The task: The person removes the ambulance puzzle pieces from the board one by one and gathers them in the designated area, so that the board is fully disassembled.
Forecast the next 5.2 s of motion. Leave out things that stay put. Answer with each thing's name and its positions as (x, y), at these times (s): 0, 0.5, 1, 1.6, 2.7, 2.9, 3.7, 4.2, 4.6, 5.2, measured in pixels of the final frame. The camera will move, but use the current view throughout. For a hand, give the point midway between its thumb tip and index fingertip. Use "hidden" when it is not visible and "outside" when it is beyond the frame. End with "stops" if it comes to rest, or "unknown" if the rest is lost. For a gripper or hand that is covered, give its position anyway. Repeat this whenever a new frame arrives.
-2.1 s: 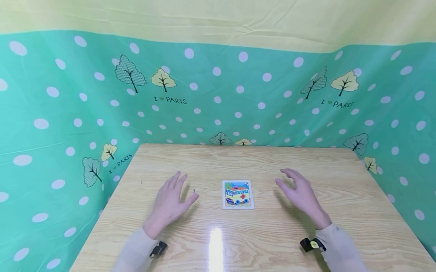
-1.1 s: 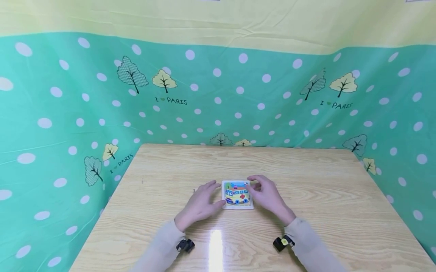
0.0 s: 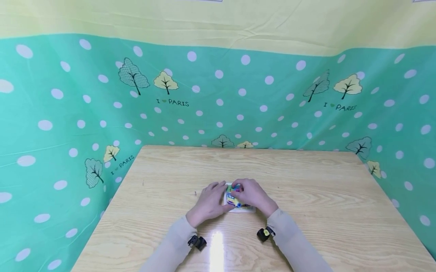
green puzzle piece: (230, 188) (230, 188) (230, 189) (230, 189) (230, 191) (230, 191) (230, 189) (230, 189) (234, 188) (245, 186)
right hand: (228, 192) (227, 191) (226, 191) (225, 191) (226, 195) (226, 195) (227, 193) (229, 188) (234, 185) (246, 184)

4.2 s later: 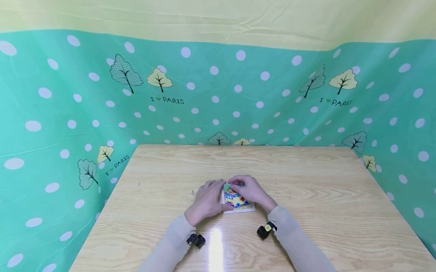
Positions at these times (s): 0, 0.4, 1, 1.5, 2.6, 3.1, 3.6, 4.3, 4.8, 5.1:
green puzzle piece: (227, 187) (232, 186) (243, 183) (247, 183) (275, 178) (287, 176) stops
right hand: (227, 186) (231, 183) (244, 182) (249, 181) (277, 175) (289, 172) (289, 171) (288, 170) (274, 172) (263, 175)

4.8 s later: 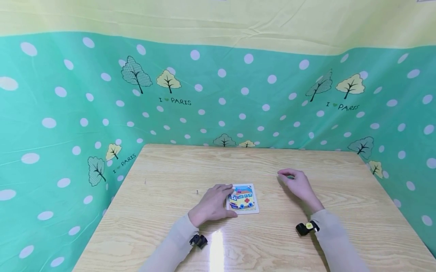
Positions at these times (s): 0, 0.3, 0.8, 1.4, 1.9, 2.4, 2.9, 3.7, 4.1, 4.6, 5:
right hand: (278, 174) (268, 177) (251, 183) (233, 189) (230, 192) (231, 192) (234, 189) (235, 192) (241, 184) (245, 186) (248, 184)

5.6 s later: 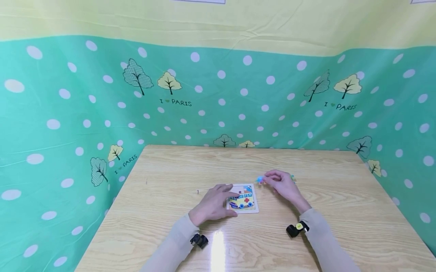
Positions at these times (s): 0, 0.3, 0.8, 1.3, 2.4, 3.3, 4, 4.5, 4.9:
blue and red puzzle piece: (260, 180) (269, 178) (283, 175) (297, 174) (300, 177) stops
right hand: (263, 178) (272, 176) (287, 172) (301, 171) (305, 174) (306, 175) (289, 173) (266, 181) (252, 185)

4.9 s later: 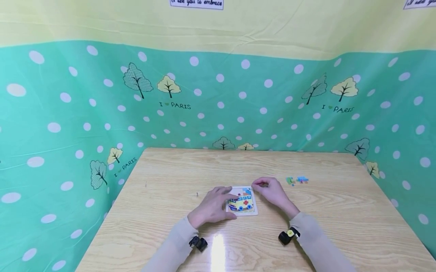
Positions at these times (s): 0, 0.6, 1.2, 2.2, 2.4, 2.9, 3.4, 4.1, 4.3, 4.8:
blue and orange puzzle piece: (247, 191) (247, 191) (247, 191) (249, 193) (249, 194) (250, 194) (262, 189) (281, 184) (288, 183) (291, 187)
right hand: (251, 187) (242, 190) (241, 190) (242, 196) (243, 197) (246, 197) (259, 193) (279, 185) (285, 184) (291, 187)

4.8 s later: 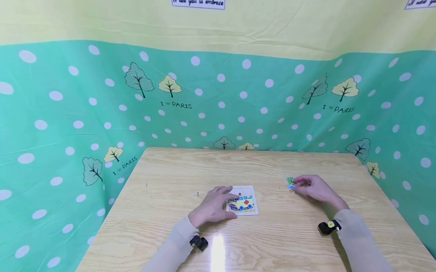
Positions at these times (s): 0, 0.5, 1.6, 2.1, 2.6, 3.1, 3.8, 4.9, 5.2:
blue and orange puzzle piece: (292, 187) (291, 187) (304, 187) (315, 179) stops
right hand: (292, 187) (289, 188) (303, 183) (319, 176) (317, 177) (312, 175) (277, 184) (233, 198) (232, 201)

